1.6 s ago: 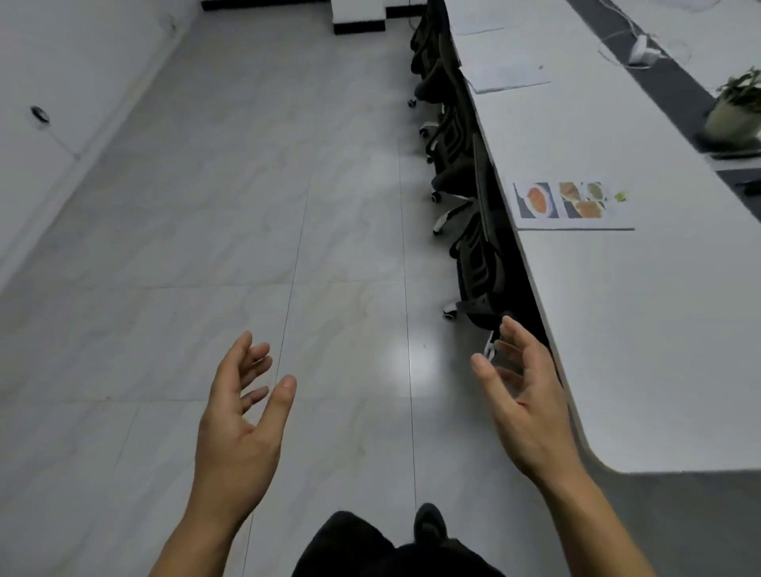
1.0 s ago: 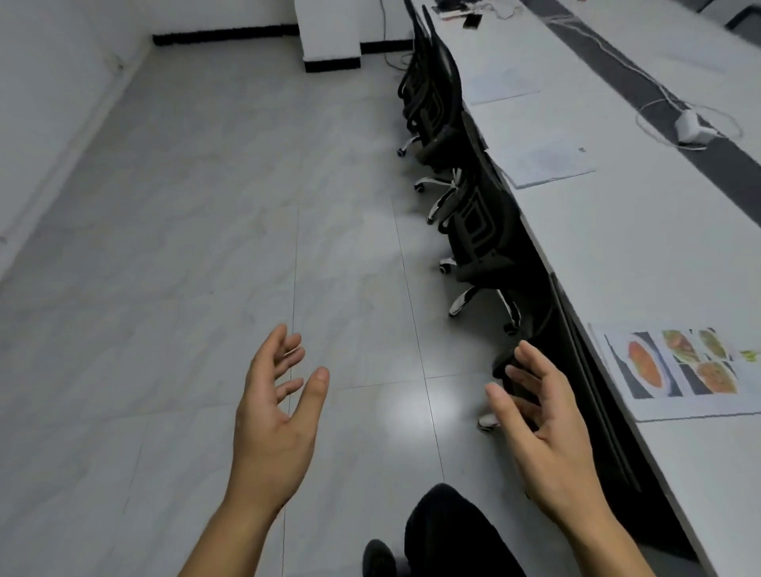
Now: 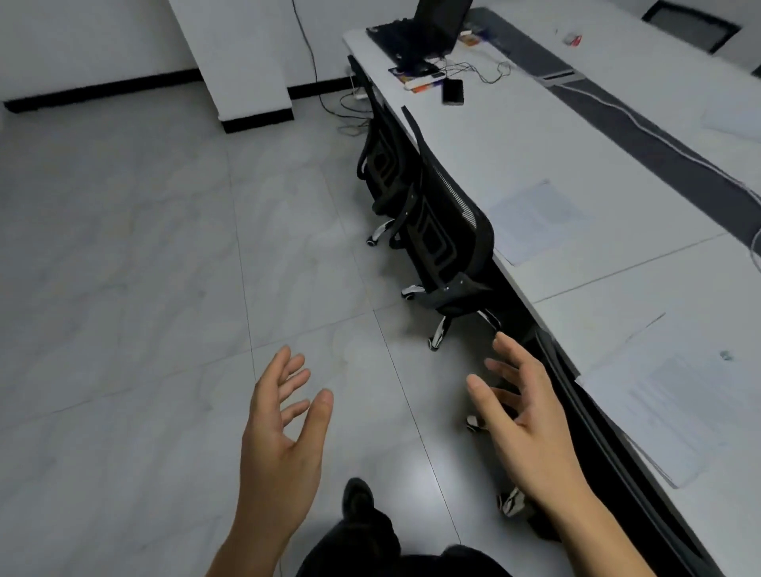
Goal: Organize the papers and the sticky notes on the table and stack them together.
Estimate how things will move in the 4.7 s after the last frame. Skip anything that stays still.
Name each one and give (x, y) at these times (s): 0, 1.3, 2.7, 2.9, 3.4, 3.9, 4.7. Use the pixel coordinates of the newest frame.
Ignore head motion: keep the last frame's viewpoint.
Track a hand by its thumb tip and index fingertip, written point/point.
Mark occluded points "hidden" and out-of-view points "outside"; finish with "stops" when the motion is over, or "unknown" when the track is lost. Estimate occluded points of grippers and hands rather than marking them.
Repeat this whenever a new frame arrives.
printed text document with yellow binder clip: (533, 221) (533, 221) (556, 259) (551, 273) (560, 236) (540, 226) (549, 196)
green sticky note pad: hidden hidden (530, 194) (528, 203) (514, 183) (516, 203) (534, 166)
left hand: (321, 394)/(290, 348) (517, 112)/(527, 104) (540, 207)/(544, 205) (529, 215)/(533, 195) (514, 199)/(515, 177) (523, 205)/(518, 201) (541, 170)/(554, 166)
right hand: (477, 382)/(498, 332) (558, 144)/(591, 150) (560, 281)/(562, 295) (558, 277)/(562, 293) (568, 247)/(575, 248) (545, 240)/(546, 246) (566, 205)/(560, 228)

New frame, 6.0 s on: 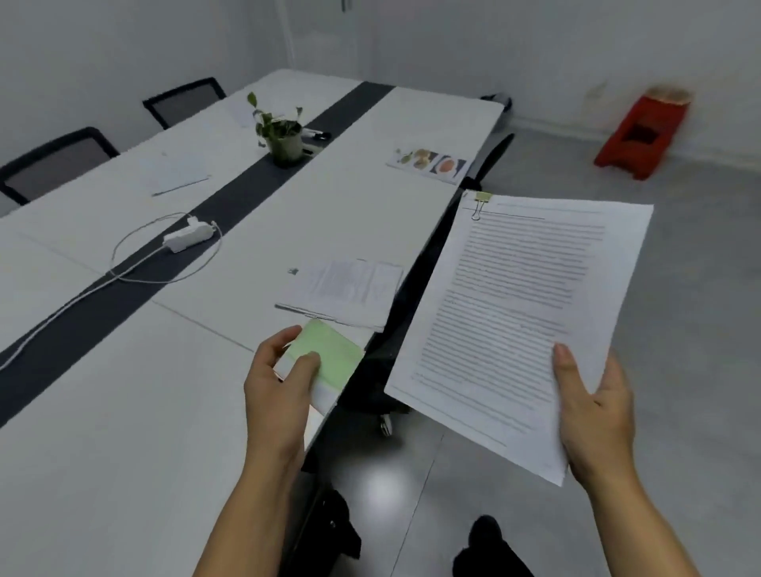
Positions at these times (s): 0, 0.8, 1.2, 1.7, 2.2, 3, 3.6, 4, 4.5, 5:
printed text document with yellow binder clip: (517, 327) (686, 200) (715, 112) (659, 57) (587, 25) (492, 6) (405, 3) (350, 45) (335, 92) (323, 93)
green sticky note pad: (321, 359) (595, 195) (628, 92) (610, 43) (550, 24) (490, 10) (396, 9) (368, 38) (364, 65) (353, 79)
left hand: (312, 356)/(303, 327) (584, 197)/(580, 175) (621, 93)/(617, 78) (605, 43)/(603, 33) (545, 25)/(541, 17) (486, 11)/(482, 7) (394, 9)/(389, 7) (366, 40)/(363, 41) (365, 67)/(363, 70) (353, 78)/(352, 86)
right hand: (563, 346)/(564, 332) (736, 200)/(733, 193) (752, 102)/(754, 99) (686, 48)/(687, 43) (605, 14)/(603, 13) outside outside (352, 30)/(349, 32) (332, 72)/(317, 76) (333, 77)/(319, 79)

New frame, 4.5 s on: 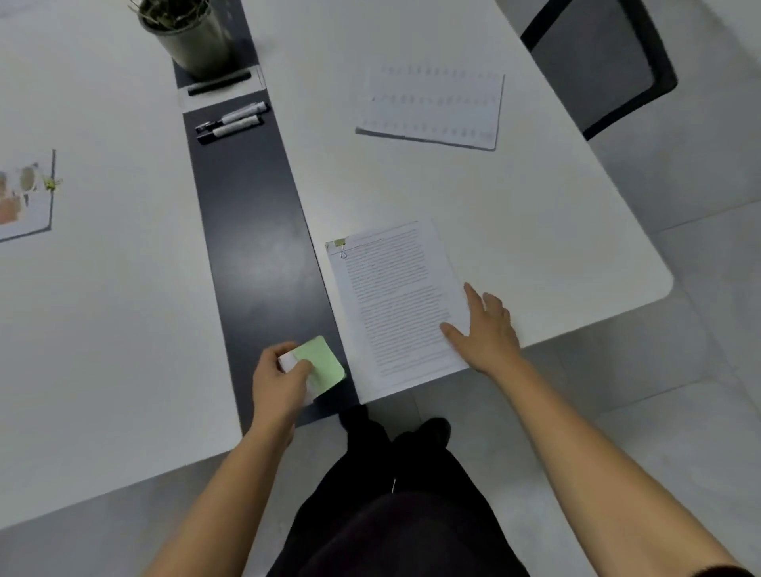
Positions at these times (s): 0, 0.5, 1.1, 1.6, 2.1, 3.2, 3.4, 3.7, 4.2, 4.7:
printed text document with yellow binder clip: (398, 303) (438, 292) (429, 292) stops
green sticky note pad: (315, 368) (357, 343) stops
left hand: (306, 362)/(297, 344) (353, 343)/(338, 319) (320, 321)/(305, 299) (149, 544)/(95, 535) outside outside outside outside outside outside
right hand: (441, 323)/(471, 285) (460, 342)/(490, 308) (452, 305)/(484, 274) (352, 368)/(345, 320) outside outside outside outside outside outside

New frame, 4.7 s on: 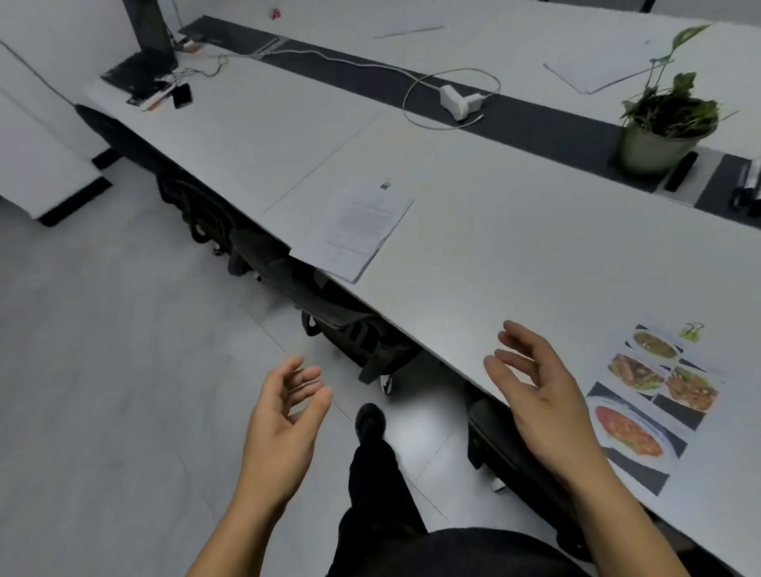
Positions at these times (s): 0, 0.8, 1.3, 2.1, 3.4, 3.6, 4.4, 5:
paper stack with teal binder clip: (354, 228) (358, 227) (404, 273) (484, 236) outside hidden hidden hidden
food photo printout with yellow clip: (652, 404) (652, 404) (652, 404) (621, 400) hidden hidden hidden hidden
left hand: (324, 387)/(305, 355) (337, 244)/(315, 231) (385, 280)/(386, 267) (468, 271)/(464, 243) unknown
right hand: (493, 360)/(504, 322) (421, 269)/(446, 257) (527, 325)/(561, 322) (603, 447)/(615, 467) unknown

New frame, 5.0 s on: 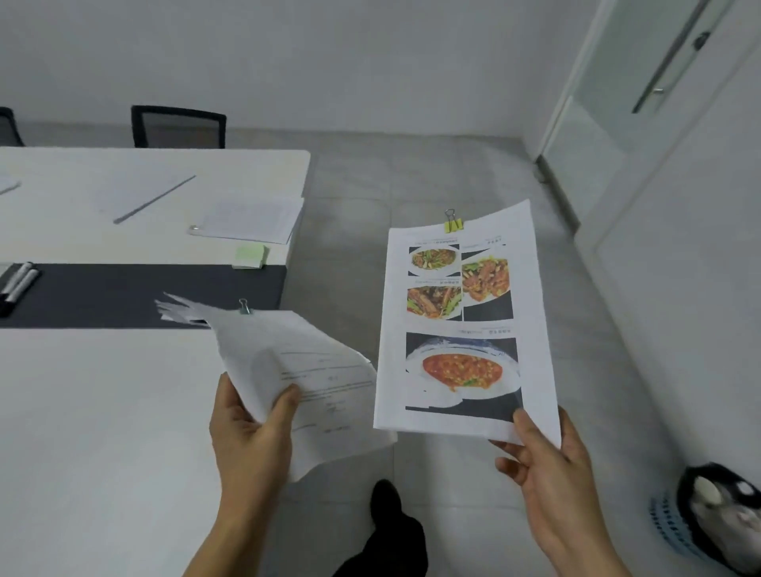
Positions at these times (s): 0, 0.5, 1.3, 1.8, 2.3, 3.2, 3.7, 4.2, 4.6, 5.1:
paper stack with teal binder clip: (297, 381) (289, 202) (197, 225) (203, 186) (237, 178) (250, 212) (237, 202) (237, 202) (237, 202) hidden
food photo printout with yellow clip: (464, 327) (410, 184) (239, 170) (251, 177) (283, 162) hidden hidden hidden hidden hidden
left hand: (296, 384)/(272, 363) (306, 204)/(286, 180) (200, 181)/(182, 172) (210, 145)/(188, 139) (238, 163)/(218, 162) (260, 191)/(241, 206) (253, 121)/(226, 115) (290, 60)/(273, 51) (252, 62)/(233, 56) (173, 20)/(157, 18)
right hand: (516, 412)/(519, 394) (449, 222)/(449, 215) (280, 174)/(276, 171) (264, 163)/(273, 172) (251, 129)/(242, 132) (283, 175)/(278, 176) (332, 82)/(331, 80) (346, 49)/(346, 51) (293, 43)/(288, 39) (222, 13)/(218, 10)

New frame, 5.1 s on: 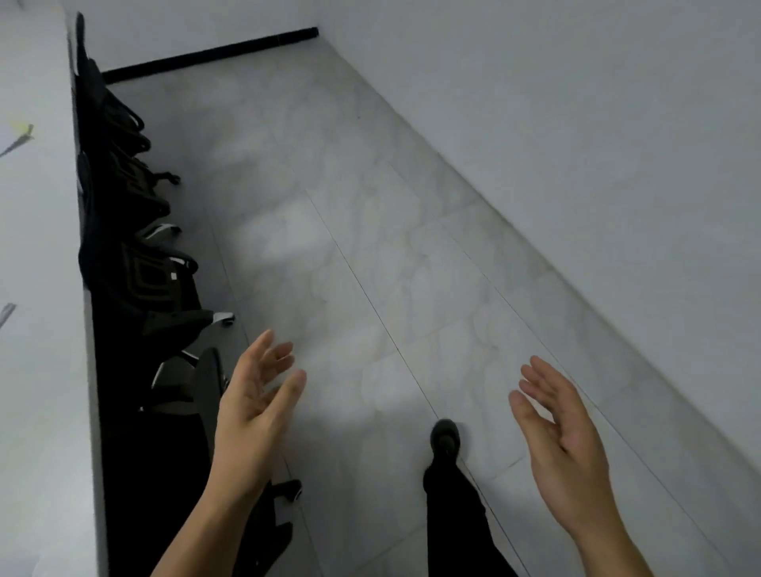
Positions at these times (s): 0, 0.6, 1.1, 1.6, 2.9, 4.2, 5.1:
handwritten word sheets with paper clip: (10, 137) (10, 137) (10, 137) (10, 137) outside (10, 150) (29, 55)
yellow sticky note pad: (24, 128) (24, 128) (24, 128) (24, 128) (27, 127) (19, 128) (20, 57)
left hand: (301, 375)/(276, 333) (192, 146)/(161, 140) (88, 44)/(68, 36) (6, 17)/outside (1, 146)/outside outside/(3, 160) (62, 66)/(58, 68)
right hand: (517, 399)/(526, 361) (305, 96)/(301, 81) (203, 22)/(201, 12) (75, 6)/(66, 1) (21, 130)/(33, 127) (13, 122)/(24, 129) (27, 58)/(8, 58)

